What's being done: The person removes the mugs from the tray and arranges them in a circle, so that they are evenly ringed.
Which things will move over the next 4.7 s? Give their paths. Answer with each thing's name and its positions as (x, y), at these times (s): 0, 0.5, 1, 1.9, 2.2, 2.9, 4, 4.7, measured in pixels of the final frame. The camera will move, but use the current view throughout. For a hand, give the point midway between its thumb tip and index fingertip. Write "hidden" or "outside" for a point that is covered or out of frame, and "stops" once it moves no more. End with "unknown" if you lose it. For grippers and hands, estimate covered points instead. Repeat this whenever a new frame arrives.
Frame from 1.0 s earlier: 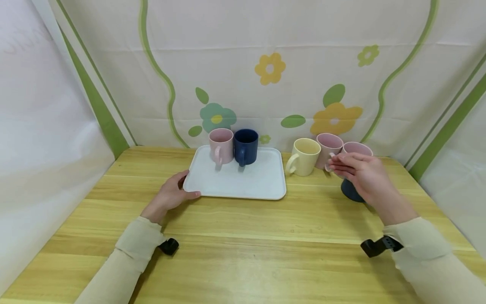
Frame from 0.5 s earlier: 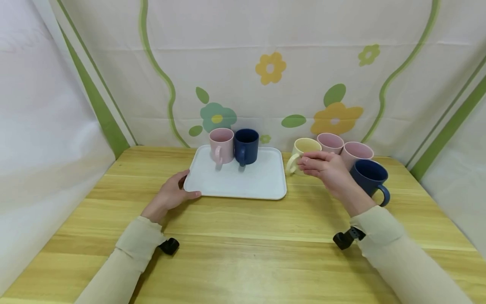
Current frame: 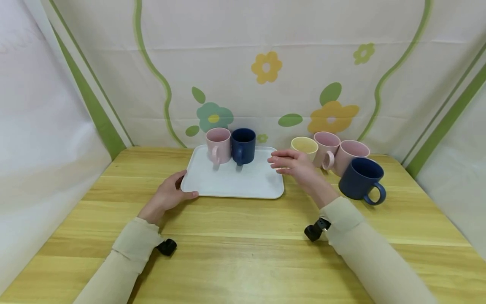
dark blue mug: (243, 145) (243, 145) (243, 145) (242, 151) (243, 157) (246, 166) (274, 171) (307, 178)
right hand: (273, 157) (255, 158) (242, 155) (241, 159) (241, 163) (248, 174) (278, 182) (310, 189)

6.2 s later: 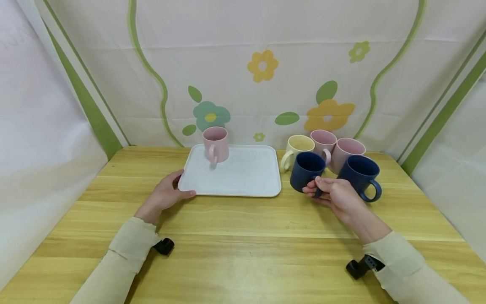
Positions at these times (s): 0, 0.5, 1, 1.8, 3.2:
right hand: (311, 182) (320, 177) (306, 162) (249, 149) (210, 152)

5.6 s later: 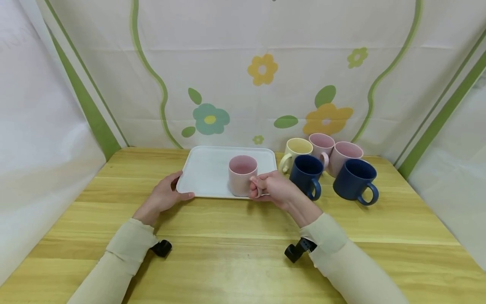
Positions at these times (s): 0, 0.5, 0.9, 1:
pink mug: (243, 176) (256, 175) (264, 172) (268, 170)
right hand: (250, 185) (264, 185) (275, 182) (279, 181)

